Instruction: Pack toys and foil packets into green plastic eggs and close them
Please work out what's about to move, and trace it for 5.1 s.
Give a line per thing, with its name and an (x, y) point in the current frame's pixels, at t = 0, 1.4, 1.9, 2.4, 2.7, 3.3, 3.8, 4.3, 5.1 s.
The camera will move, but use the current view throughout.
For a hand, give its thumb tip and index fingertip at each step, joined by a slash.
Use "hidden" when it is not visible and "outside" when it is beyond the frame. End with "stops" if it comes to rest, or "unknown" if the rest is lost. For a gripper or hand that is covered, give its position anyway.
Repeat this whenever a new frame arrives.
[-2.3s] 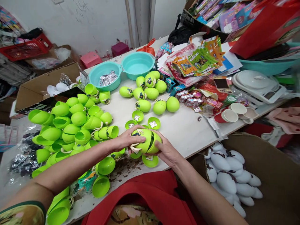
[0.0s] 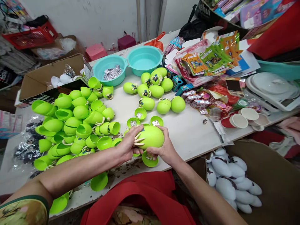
green plastic egg with sticker and cord: (149, 137) (173, 118) stops
bagged teal and orange toy: (86, 175) (86, 175) (86, 175) (77, 184) (96, 183) (129, 166) (134, 172) (131, 177) (152, 190)
left hand: (144, 124)/(144, 129) (93, 130)/(93, 128) (77, 181)/(69, 183) (73, 185)/(69, 185) (84, 187)/(87, 181) (125, 165)/(120, 160) (125, 160)/(129, 167) (123, 169)/(124, 170) (156, 187)/(153, 179)
right hand: (146, 148)/(155, 127) (167, 121)/(182, 113) unknown

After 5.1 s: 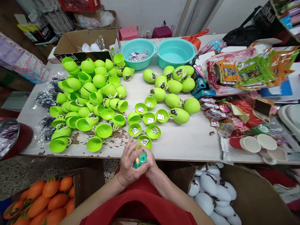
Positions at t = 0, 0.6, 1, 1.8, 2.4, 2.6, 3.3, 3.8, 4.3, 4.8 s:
bagged teal and orange toy: (140, 160) (147, 146) (141, 148) (140, 134) (125, 140) (119, 138) (116, 141) (129, 145) (106, 146) (106, 140)
green egg half with foil packet: (145, 142) (145, 146) (146, 151) (148, 136) (137, 136) (126, 136) (114, 145) (122, 151) (98, 152) (102, 146)
green egg half with cord: (94, 144) (94, 144) (94, 144) (94, 144) (94, 144) (94, 144) (94, 144) (97, 143) (86, 144) (95, 134)
left hand: (145, 158)/(145, 152) (148, 141)/(147, 142) (143, 141)/(142, 142) (150, 135)/(144, 132) (129, 136)/(128, 135) (117, 131)/(115, 136) (108, 130)/(118, 126) (97, 137)/(95, 129) (73, 149)/(77, 134) (86, 135)/(92, 123)
right hand: (140, 143)/(138, 147) (145, 153)/(150, 140) (141, 162)/(142, 140) (139, 146)/(146, 125) (124, 164)/(127, 121) (109, 167)/(116, 118) (101, 150)/(105, 132) (114, 149)/(122, 140) (89, 155)/(98, 142) (90, 148)/(98, 136)

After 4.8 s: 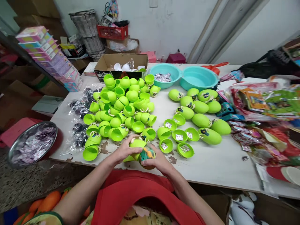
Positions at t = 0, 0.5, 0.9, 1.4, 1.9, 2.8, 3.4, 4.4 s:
bagged teal and orange toy: (147, 154) (157, 149) (154, 150) (153, 149) hidden hidden hidden hidden
green egg half with foil packet: (148, 161) (157, 152) (155, 151) (157, 150) (159, 151) (166, 156) (176, 154) (185, 155)
green egg half with cord: (137, 147) (147, 150) (144, 147) (143, 146) (145, 148) (154, 151) (161, 147) (168, 147)
left hand: (142, 148)/(139, 136) (148, 159)/(152, 145) (144, 153)/(147, 139) (146, 146)/(146, 137) (148, 156)/(150, 139) (163, 153)/(158, 141) (170, 141)/(161, 136) (182, 149)/(172, 135)
right hand: (142, 162)/(143, 150) (148, 160)/(150, 144) (148, 161)/(149, 143) (151, 156)/(150, 138) (153, 156)/(153, 137) (162, 157)/(157, 145) (172, 154)/(172, 142) (183, 161)/(184, 141)

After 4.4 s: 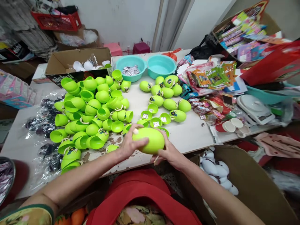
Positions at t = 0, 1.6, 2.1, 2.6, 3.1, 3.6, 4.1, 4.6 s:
green egg half with foil packet: (157, 141) hidden hidden (191, 114) stops
green egg half with cord: (142, 139) hidden hidden hidden (197, 114) stops
green egg half with foil packet: (165, 133) (165, 133) (165, 133) (165, 133) (165, 133) (165, 133) (165, 133) (171, 137)
bagged black toy: hidden (49, 160) (67, 151) (88, 141) (137, 135) (171, 132) (179, 130) (175, 131)
left hand: (149, 140)/(143, 128) (99, 143)/(98, 139) unknown

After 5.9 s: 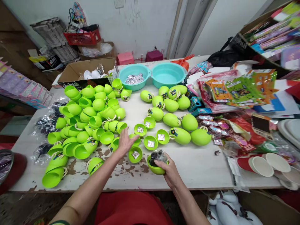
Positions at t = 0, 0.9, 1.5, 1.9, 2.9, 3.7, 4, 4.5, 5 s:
green egg half with foil packet: (157, 165) (150, 157) (152, 163) (152, 170) (154, 171) (157, 163) (160, 188) hidden hidden
green egg half with cord: (135, 140) (141, 156) (136, 159) (140, 165) (140, 166) (144, 159) (147, 183) hidden hidden
bagged black toy: (158, 157) (152, 161) (148, 164) hidden hidden hidden hidden hidden hidden
left hand: (140, 137)/(131, 129) (143, 159)/(138, 142) (137, 173)/(142, 151) (139, 186)/(144, 164) (143, 178)/(146, 158) (152, 163)/(146, 150) (153, 185)/(147, 168) (133, 149)/(130, 140) (58, 154)/(56, 153)
right hand: (155, 161)/(156, 156) (143, 161)/(144, 155) (148, 171)/(143, 149) (149, 174)/(144, 152) (148, 179)/(147, 157) (150, 171)/(153, 154) (155, 202)/(153, 174) unknown

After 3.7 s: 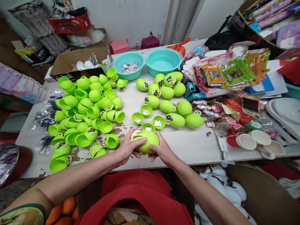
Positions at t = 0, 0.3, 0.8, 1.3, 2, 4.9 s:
green egg half with foil packet: (153, 142) (156, 163) hidden hidden (182, 101) hidden
green egg half with cord: (141, 141) (144, 160) hidden hidden (176, 96) hidden
bagged black toy: hidden (42, 143) (42, 143) (42, 143) hidden (106, 146)
left hand: (147, 141)/(142, 132) (149, 159)/(144, 148) (131, 133)/(128, 126) (61, 142)/(59, 142) (163, 107)/(169, 100) (103, 139)/(101, 141)
right hand: (146, 148)/(149, 136) (151, 172)/(149, 153) unknown

